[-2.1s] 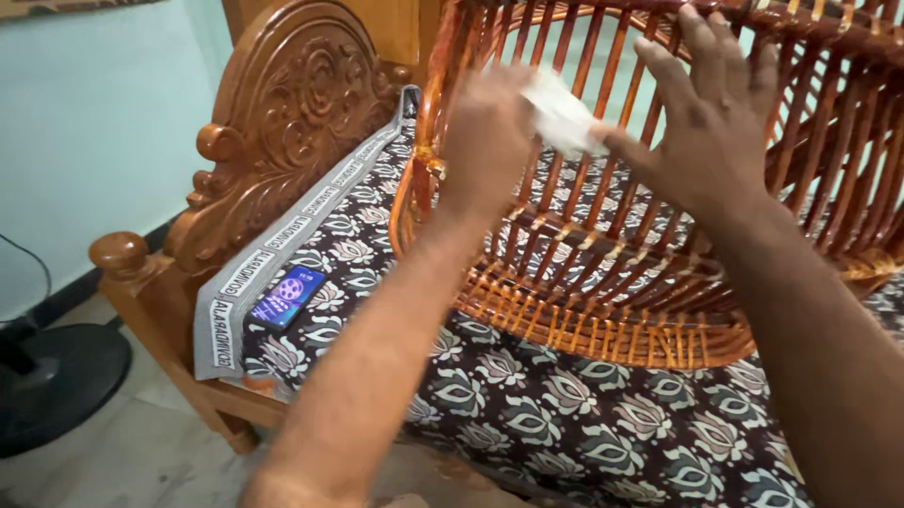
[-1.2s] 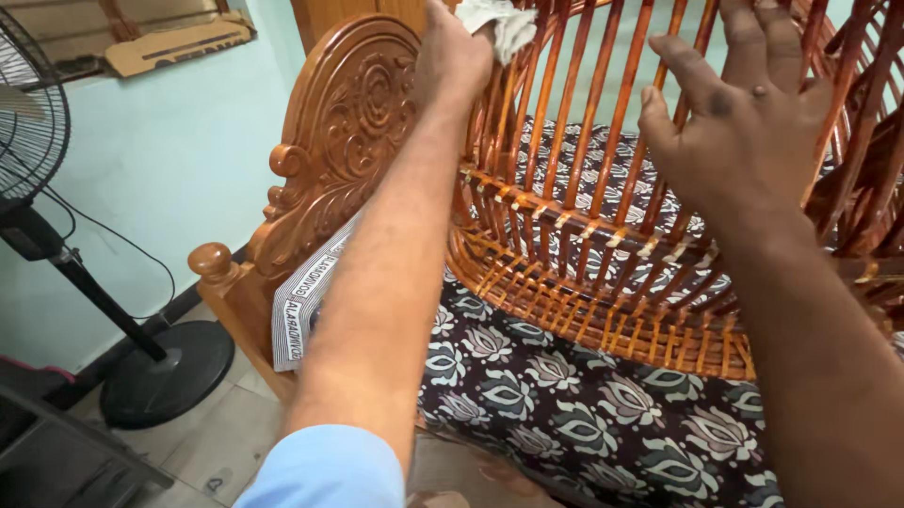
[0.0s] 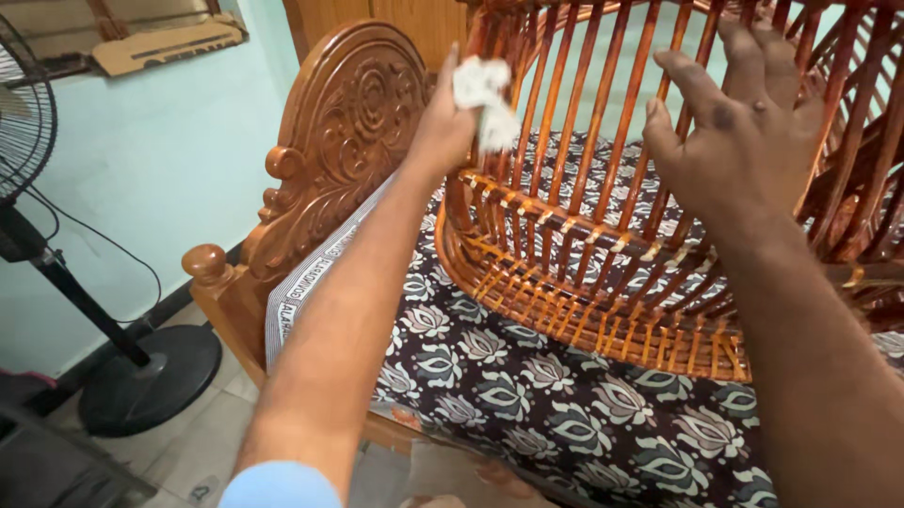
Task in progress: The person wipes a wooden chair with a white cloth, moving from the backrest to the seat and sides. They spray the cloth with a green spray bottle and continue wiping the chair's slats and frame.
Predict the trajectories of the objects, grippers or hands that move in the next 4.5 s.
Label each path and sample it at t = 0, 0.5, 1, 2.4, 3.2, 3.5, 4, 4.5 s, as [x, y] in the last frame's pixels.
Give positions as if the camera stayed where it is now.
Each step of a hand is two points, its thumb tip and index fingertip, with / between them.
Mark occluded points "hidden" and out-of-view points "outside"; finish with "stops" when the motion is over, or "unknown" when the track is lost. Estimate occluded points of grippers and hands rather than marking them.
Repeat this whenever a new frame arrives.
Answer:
white cloth: [487, 99] [504, 52] [492, 119] [500, 81] [570, 87] [597, 40] [627, 147] [595, 197]
left hand: [478, 85]/[464, 46] [494, 44]/[488, 32] [498, 125]/[467, 44] [506, 121]/[511, 108] [569, 168]/[573, 95] [579, 109]/[619, 37] [597, 80]/[611, 57] [573, 95]/[568, 39]
right hand: [664, 107]/[673, 53] [667, 107]/[673, 48] [672, 109]/[678, 52] [679, 113]/[688, 56] [699, 110]/[714, 56] [649, 134]/[642, 87] [652, 145]/[641, 138] [610, 227]/[600, 207]

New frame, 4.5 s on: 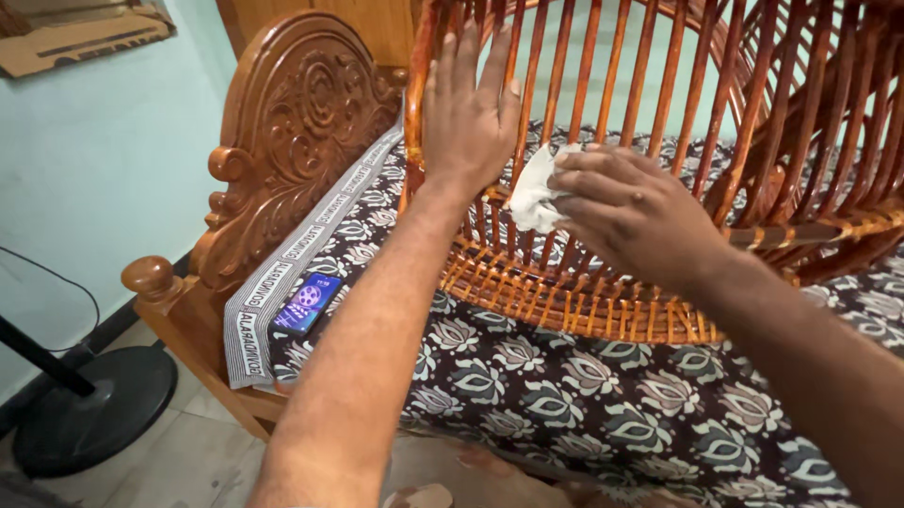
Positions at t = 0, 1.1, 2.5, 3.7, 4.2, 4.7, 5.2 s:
white cloth: [540, 189] [659, 16] [514, 86] [700, 33] [661, 196] [686, 110] [734, 15]
left hand: [512, 88]/[502, 30] [504, 93]/[492, 37] [499, 99]/[484, 44] [555, 81]/[545, 32] [630, 107]/[658, 50] [616, 108]/[648, 54] [639, 119]/[654, 53]
right hand: [556, 218]/[545, 199] [667, 22]/[650, 35] [530, 69]/[528, 66] [722, 53]/[707, 58] [686, 184]/[668, 176] [703, 136]/[682, 130] [798, 40]/[760, 21]

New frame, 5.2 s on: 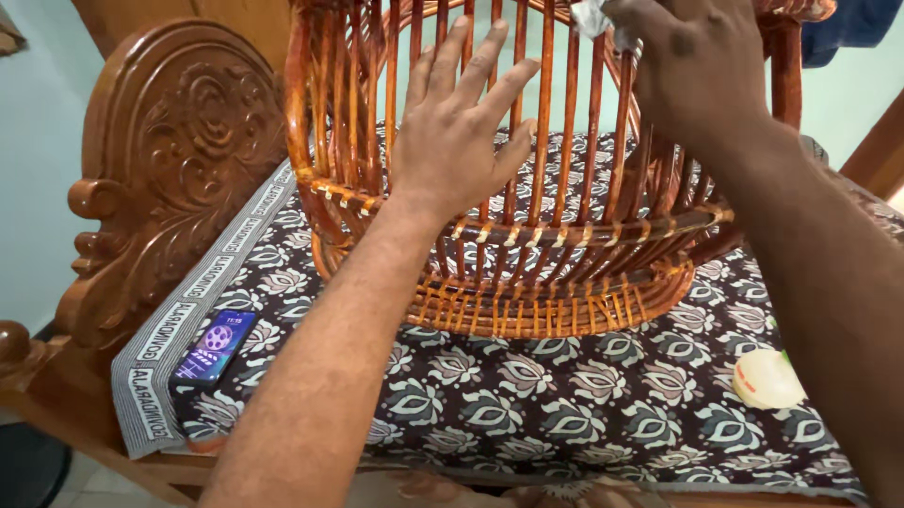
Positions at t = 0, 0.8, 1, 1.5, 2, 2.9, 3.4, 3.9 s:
white cloth: [596, 18] [615, 34] [625, 48] [616, 153] [653, 96] [692, 62] [681, 160] [726, 95]
left hand: [525, 122]/[530, 57] [520, 120]/[532, 59] [518, 121]/[529, 61] [504, 117]/[539, 61] [508, 120]/[548, 62] [515, 117]/[550, 60] [516, 124]/[553, 77] [519, 124]/[557, 77]
right hand: [653, 40]/[620, 23] [651, 64]/[623, 38] [657, 96]/[639, 72] [651, 172]/[623, 157] [659, 151]/[645, 121] [641, 114]/[673, 80] [683, 181]/[683, 168] [692, 139]/[719, 103]

